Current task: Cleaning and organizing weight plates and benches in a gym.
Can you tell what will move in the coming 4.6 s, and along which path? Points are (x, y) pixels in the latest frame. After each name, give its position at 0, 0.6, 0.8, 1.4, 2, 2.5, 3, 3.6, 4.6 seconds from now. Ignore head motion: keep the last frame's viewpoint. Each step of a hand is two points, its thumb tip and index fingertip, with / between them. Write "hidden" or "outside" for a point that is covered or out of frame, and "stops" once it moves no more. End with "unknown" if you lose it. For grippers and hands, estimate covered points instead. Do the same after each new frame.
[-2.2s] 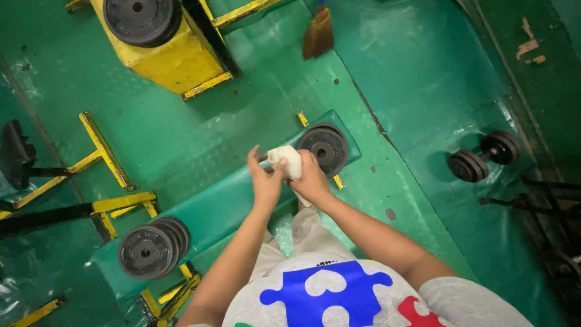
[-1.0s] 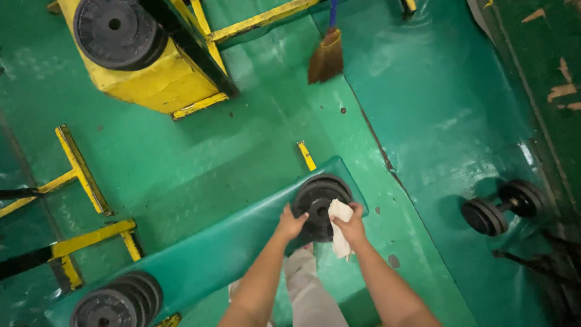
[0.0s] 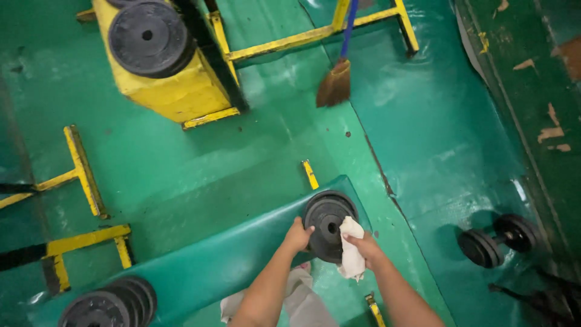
black weight plate: (332, 228) (293, 304) (278, 325) outside outside outside outside outside outside
white cleaning cloth: (351, 244) (323, 319) outside outside outside outside outside outside outside
left hand: (313, 227)/(301, 221) (274, 287)/(271, 277) (261, 296)/(259, 285) outside outside outside outside outside outside
right hand: (344, 235)/(344, 230) (316, 308)/(315, 295) outside/(300, 320) outside outside outside outside outside outside

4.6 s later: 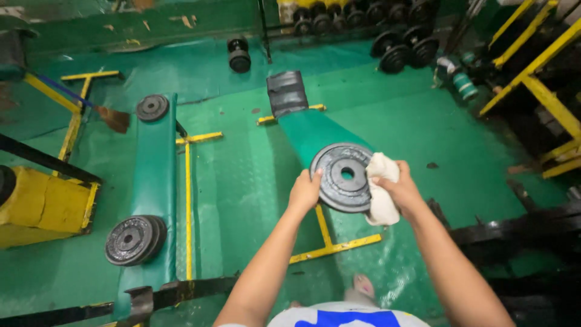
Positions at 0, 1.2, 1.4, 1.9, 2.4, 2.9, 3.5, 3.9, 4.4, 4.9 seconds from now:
black weight plate: (347, 175) (337, 175) (338, 179) (341, 183) (340, 185) (343, 189) (344, 180) (336, 183) stops
white cleaning cloth: (382, 186) (334, 182) (338, 155) (344, 189) (354, 172) (333, 161) (334, 187) (364, 166) (329, 172) (362, 184)
left hand: (320, 170)/(311, 177) (305, 183)/(295, 168) (306, 179)/(297, 169) (309, 179)/(302, 168) (309, 179)/(302, 167) (309, 179)/(303, 168) (309, 174)/(303, 164) stops
right hand: (375, 178)/(388, 162) (335, 195)/(316, 181) (337, 157)/(333, 142) (343, 197)/(339, 176) (347, 174)/(354, 149) (334, 171)/(323, 154) (339, 203)/(326, 189) (361, 168)/(357, 151) (332, 182)/(321, 170) (363, 194)/(353, 179)

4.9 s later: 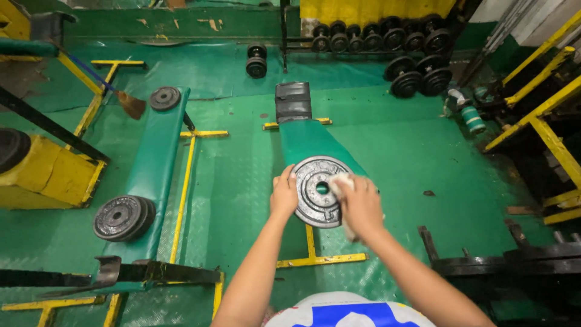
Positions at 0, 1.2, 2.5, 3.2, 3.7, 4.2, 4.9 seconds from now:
white cleaning cloth: (343, 189) (310, 173) (348, 191) (354, 188) (326, 170) (336, 201) (351, 205)
right hand: (342, 199)/(335, 182) (313, 185)/(304, 171) (347, 197)/(344, 180) (353, 194)/(350, 177) (327, 174)/(322, 162) (336, 211)/(330, 193) (349, 216)/(344, 195)

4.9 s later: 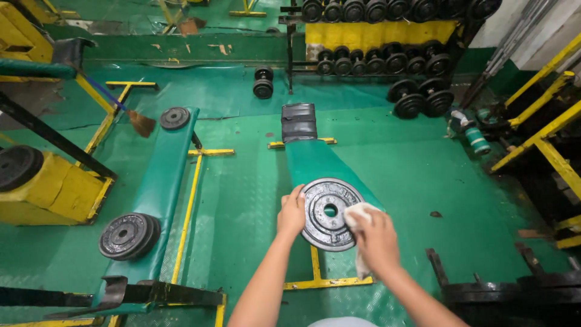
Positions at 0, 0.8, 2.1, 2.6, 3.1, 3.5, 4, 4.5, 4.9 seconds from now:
black weight plate: (330, 213) (332, 213) (350, 215) (325, 211) (330, 209) stops
white cleaning cloth: (359, 223) (363, 237) (400, 233) (347, 228) (345, 230) (345, 229) (342, 209) (319, 209) (339, 201)
left hand: (302, 195)/(301, 186) (304, 195)/(303, 186) (302, 189)/(337, 195) (299, 193)/(301, 178) (300, 205)/(300, 187) (299, 201)/(297, 185) (304, 207)/(299, 189) stops
right hand: (356, 234)/(351, 213) (352, 235)/(364, 214) (386, 231)/(395, 201) (356, 239)/(344, 225) (358, 240)/(342, 230) (357, 240)/(343, 232) (331, 226)/(338, 193) (319, 223)/(309, 205) (342, 211)/(336, 193)

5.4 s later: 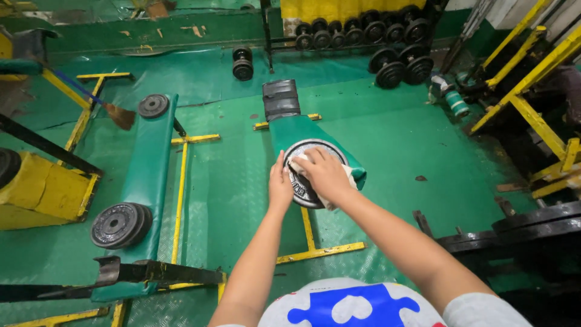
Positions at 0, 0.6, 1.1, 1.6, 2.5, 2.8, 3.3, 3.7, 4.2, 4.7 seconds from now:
white cleaning cloth: (305, 164) (305, 172) (324, 167) (309, 143) (331, 159) (305, 172) (337, 172) (310, 146) (334, 172) (344, 180)
left hand: (285, 168)/(281, 150) (287, 168)/(284, 149) (286, 163)/(283, 146) (287, 165)/(285, 148) (289, 167)/(290, 150) (288, 165)/(290, 149) (290, 164)/(290, 147) (288, 165)/(289, 151) (293, 163)/(287, 151) (299, 167)/(288, 164)
right hand: (305, 173)/(295, 158) (305, 185)/(291, 172) (330, 180)/(318, 166) (314, 153)/(301, 140) (331, 168)/(325, 152) (308, 187)/(297, 170) (338, 184)/(333, 165) (311, 155)/(303, 142) (338, 186)/(330, 168) (344, 188)/(345, 169)

